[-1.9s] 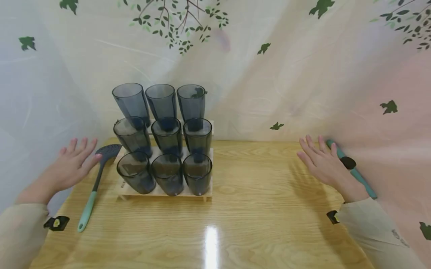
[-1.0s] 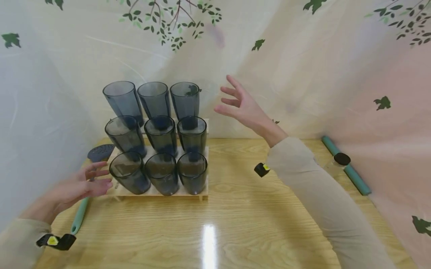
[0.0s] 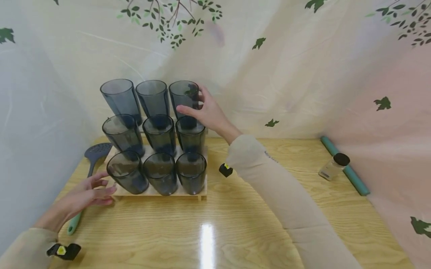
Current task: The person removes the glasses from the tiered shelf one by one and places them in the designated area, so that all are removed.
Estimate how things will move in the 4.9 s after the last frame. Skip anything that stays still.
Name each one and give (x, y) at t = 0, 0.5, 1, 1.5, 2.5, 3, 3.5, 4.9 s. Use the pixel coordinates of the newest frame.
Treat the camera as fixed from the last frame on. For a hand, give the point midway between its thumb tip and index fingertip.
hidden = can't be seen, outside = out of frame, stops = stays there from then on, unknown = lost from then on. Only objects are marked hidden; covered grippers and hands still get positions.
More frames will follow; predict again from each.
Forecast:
smoky blue glass tumbler: (185, 100) (185, 100) (211, 96) (269, 112) (296, 141) (298, 144) stops
right hand: (186, 94) (185, 95) (212, 88) (269, 108) (300, 135) (303, 138) (303, 140) (283, 103)

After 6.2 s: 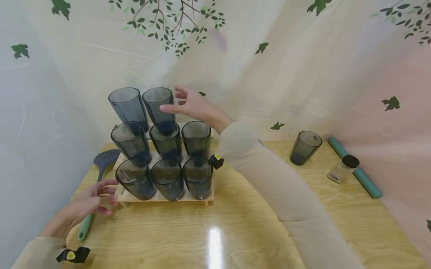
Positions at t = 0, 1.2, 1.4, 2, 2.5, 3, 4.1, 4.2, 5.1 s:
smoky blue glass tumbler: (160, 106) (160, 107) (161, 105) (202, 85) (250, 106) (273, 128) (272, 146) stops
right hand: (168, 96) (160, 98) (161, 96) (203, 75) (253, 97) (277, 121) (277, 140) stops

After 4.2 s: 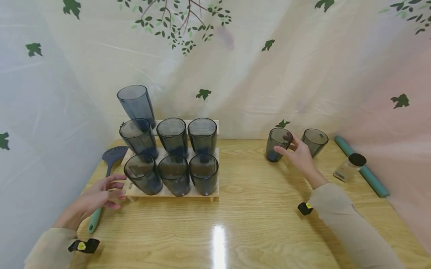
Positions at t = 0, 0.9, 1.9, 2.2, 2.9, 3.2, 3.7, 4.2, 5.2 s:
smoky blue glass tumbler: (137, 105) (137, 105) (137, 105) (137, 105) (137, 105) (137, 105) (137, 105) (141, 102) (232, 101)
right hand: (282, 138) (283, 138) (265, 109) (235, 92) (155, 82) (139, 89) (136, 95) (140, 91) (233, 91)

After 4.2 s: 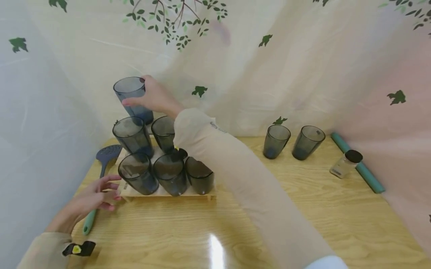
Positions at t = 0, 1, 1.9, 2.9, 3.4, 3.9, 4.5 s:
smoky blue glass tumbler: (134, 100) (229, 99) (243, 138) stops
right hand: (133, 88) (230, 88) (244, 131) (243, 133) (242, 119) (212, 121) (202, 129)

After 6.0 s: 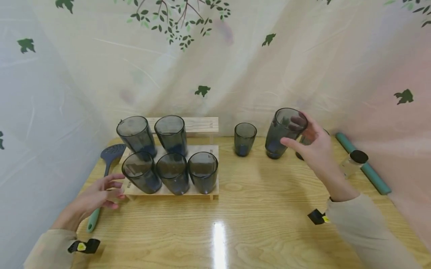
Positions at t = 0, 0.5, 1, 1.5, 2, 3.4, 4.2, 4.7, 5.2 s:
smoky gray glass tumbler: (286, 130) (316, 151) (318, 161) stops
right hand: (292, 124) (322, 144) (324, 153) (323, 155) (325, 157) (219, 116) (172, 125) (171, 129) (171, 129)

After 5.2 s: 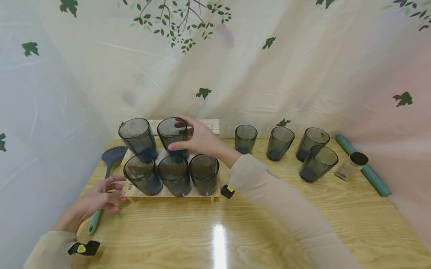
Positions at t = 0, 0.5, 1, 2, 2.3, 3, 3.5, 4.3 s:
smoky gray glass tumbler: (174, 136) (196, 129) (254, 130) (284, 160) (283, 163) (282, 164) (282, 163) (280, 168)
right hand: (173, 131) (195, 122) (253, 121) (287, 154) (286, 157) (285, 158) (285, 158) (238, 128)

